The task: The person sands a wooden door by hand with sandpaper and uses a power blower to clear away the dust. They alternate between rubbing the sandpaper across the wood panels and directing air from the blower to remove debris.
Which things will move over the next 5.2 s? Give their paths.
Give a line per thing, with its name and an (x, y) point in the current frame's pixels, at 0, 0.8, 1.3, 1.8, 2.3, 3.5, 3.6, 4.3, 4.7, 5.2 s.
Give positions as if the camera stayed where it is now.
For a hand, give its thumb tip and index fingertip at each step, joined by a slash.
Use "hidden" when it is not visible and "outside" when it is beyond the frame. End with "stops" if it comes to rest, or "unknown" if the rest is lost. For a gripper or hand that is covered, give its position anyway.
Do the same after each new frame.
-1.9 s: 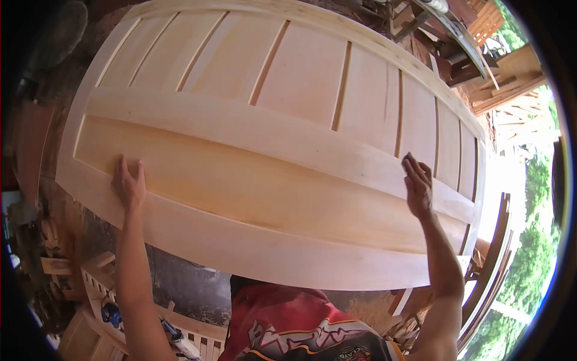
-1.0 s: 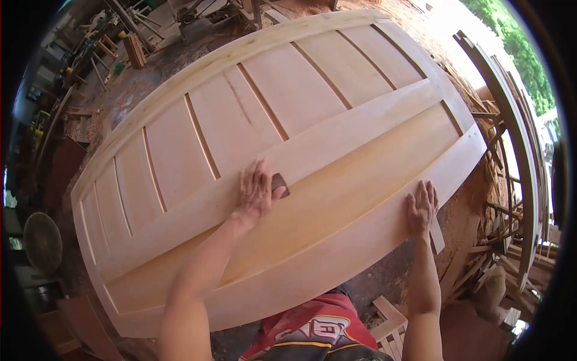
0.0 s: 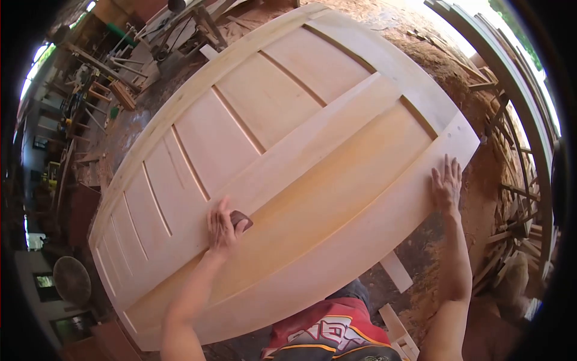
brown sandpaper piece: (240, 221) (392, 95) (389, 101) (246, 211) (340, 140) (358, 125) (288, 178) outside outside outside
left hand: (246, 222)/(230, 205) (395, 99)/(381, 86) (392, 102)/(378, 92) (256, 207)/(235, 186) (344, 144)/(328, 121) (361, 128)/(344, 108) (294, 179)/(271, 163) outside outside outside
right hand: (433, 171)/(446, 156) (436, 170)/(446, 155) (438, 169)/(448, 154) (435, 170)/(446, 155) (436, 169)/(447, 155) (438, 163)/(451, 151) (438, 164)/(450, 152) outside outside outside

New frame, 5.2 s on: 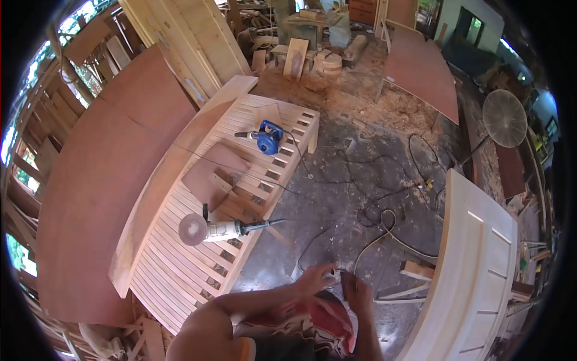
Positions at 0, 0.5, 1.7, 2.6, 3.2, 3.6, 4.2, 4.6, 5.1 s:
brown sandpaper piece: (336, 280) hidden (448, 208) outside outside outside (442, 339) (450, 310) (470, 251)
blue power blower: (269, 138) (269, 138) (351, 126) outside (399, 345) (321, 272) (263, 140) (361, 93) (436, 107)
black blower nozzle with taped end: (244, 135) (244, 135) (374, 128) outside outside (373, 202) (249, 48) (370, 55) (453, 87)
left hand: (336, 277)/(336, 268) (304, 153)/(302, 157) (347, 127)/(345, 129) outside/(439, 348) outside/(386, 353) (296, 248)/(298, 244) (197, 129)/(219, 134) (333, 81)/(332, 92) (423, 103)/(421, 103)
right hand: (348, 284)/(346, 280) (371, 191)/(371, 188) (446, 210)/(446, 211) outside outside outside (449, 337)/(451, 336) (455, 309)/(453, 311) (473, 253)/(472, 254)

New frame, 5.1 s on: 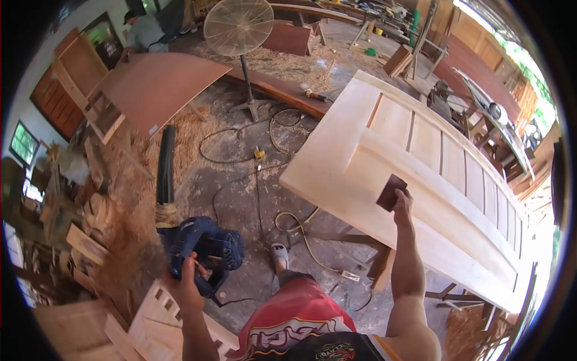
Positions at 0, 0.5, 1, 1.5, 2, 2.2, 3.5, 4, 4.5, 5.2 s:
brown sandpaper piece: (391, 192) (275, 197) (245, 221) (243, 253) (256, 235) stops
blue power blower: (204, 251) (233, 156) (247, 163) (270, 176) (278, 182) stops
black blower nozzle with taped end: (166, 176) (219, 117) (251, 137) (288, 160) (297, 171) (299, 174) stops
black power cord with white plug: hidden hidden (259, 167) (259, 167) (259, 167) (260, 167) (291, 229) (264, 229) (255, 204) (252, 189)
yellow extension socket: (260, 154) (260, 154) (260, 154) (260, 154) (260, 154) (260, 154) (260, 154) (260, 154) (260, 154) (249, 164)
left hand: (188, 257)/(184, 250) (230, 141)/(228, 137) (251, 153)/(253, 150) (274, 176)/(278, 170) (281, 183)/(286, 179) (283, 187)/(288, 181) (292, 229)/(292, 230) (263, 229)/(265, 232) (248, 206)/(248, 210) (256, 165)/(255, 162)
right hand: (396, 191)/(394, 188) (273, 190)/(273, 183) (249, 211)/(262, 211) (249, 247)/(253, 250) (261, 234)/(264, 237) (265, 246)/(270, 251) (145, 292)/(144, 291) (213, 285)/(213, 289) (292, 245)/(292, 244) (250, 178)/(253, 181)

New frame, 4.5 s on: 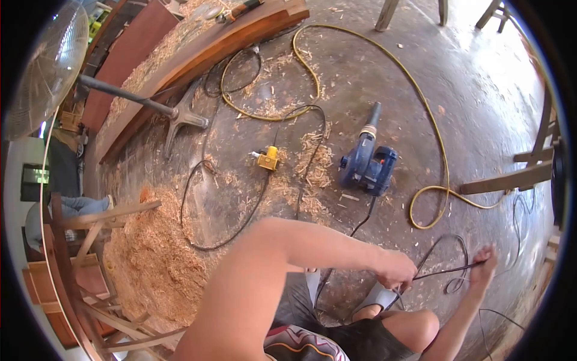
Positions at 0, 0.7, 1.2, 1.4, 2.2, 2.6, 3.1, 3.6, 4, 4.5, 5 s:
blue power blower: (368, 168) (368, 168) (368, 168) (368, 168) (378, 176) (400, 238) (409, 264) (424, 260) (434, 267) (441, 273) (459, 292)
black blower nozzle with taped end: (371, 121) (371, 121) (371, 121) (371, 121) (359, 131) (348, 147) (379, 162) (418, 189) (435, 190) (461, 188) (490, 218)
black power cord with white plug: (415, 278) (326, 221) (302, 220) (301, 222) hidden hidden hidden hidden hidden hidden hidden
yellow extension socket: (269, 158) (279, 194) (285, 209) (288, 212) hidden hidden (253, 211) stops
left hand: (393, 286)/(398, 289) (288, 181)/(280, 178) (287, 200)/(285, 197) (290, 203)/(286, 198) (275, 195)/(275, 190) (328, 187)/(324, 184) (382, 181)/(380, 183) (424, 200)/(421, 208) (442, 211)/(437, 221) (466, 197)/(461, 198) (498, 210)/(496, 209)
right hand: (494, 243)/(490, 241) (318, 223)/(327, 220) (296, 217)/(303, 220) (294, 216)/(302, 221) (388, 164)/(392, 170) (394, 273)/(415, 247) (411, 272)/(425, 270) (438, 265)/(444, 261) (448, 274)/(452, 269) (461, 278)/(460, 275) (471, 305)/(473, 296)

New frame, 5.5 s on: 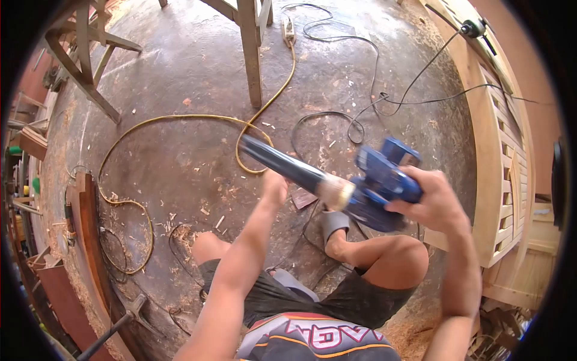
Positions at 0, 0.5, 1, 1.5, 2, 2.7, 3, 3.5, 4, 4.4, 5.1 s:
brown sandpaper piece: (304, 198) (319, 180) hidden hidden hidden hidden hidden hidden hidden hidden hidden
blue power blower: (383, 188) (440, 189) hidden hidden hidden hidden hidden hidden hidden hidden hidden
black blower nozzle with taped end: (293, 171) (380, 200) hidden hidden hidden hidden hidden hidden hidden hidden hidden
left hand: (277, 153)/(290, 157) (316, 187)/(314, 183) unknown
right hand: (389, 209)/(392, 178) (440, 221)/(444, 200) unknown

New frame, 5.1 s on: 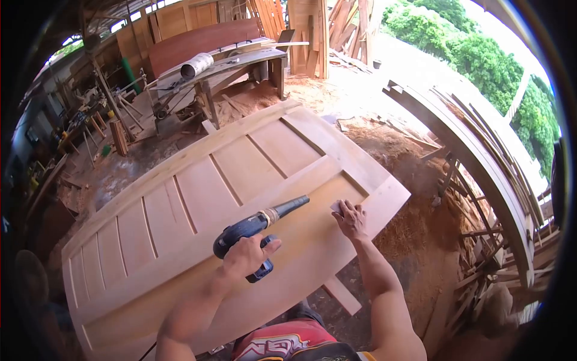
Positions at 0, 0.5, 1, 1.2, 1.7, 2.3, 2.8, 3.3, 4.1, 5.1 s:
brown sandpaper piece: (338, 208) (333, 183) (336, 181) (351, 191) (345, 210) (320, 150) (311, 156) (311, 155) (272, 253) (350, 214)
blue power blower: (243, 245) (279, 220) (287, 220) (292, 218) (270, 224) (234, 212) (203, 209) (206, 225) (216, 305) (244, 295)
black blower nozzle with taped end: (285, 208) (313, 189) (318, 187) (327, 191) (309, 200) (260, 179) (217, 173) (232, 192) (253, 268) (281, 259)
left hand: (279, 241)/(262, 242) (308, 220)/(288, 230) (313, 217)/(295, 227) (321, 221)/(300, 232) (300, 237)/(279, 244) (256, 210)/(241, 220) (219, 200)/(210, 213) (221, 223)/(210, 229) (241, 318)/(228, 320) (265, 310)/(249, 308)
right hand: (334, 215)/(341, 202) (332, 187)/(334, 176) (335, 187)/(342, 176) (350, 194)/(354, 190) (345, 220)/(346, 203) (325, 148)/(322, 149) (318, 162)/(313, 155) (316, 160)/(312, 154) (287, 250)/(274, 245) (361, 214)/(356, 207)

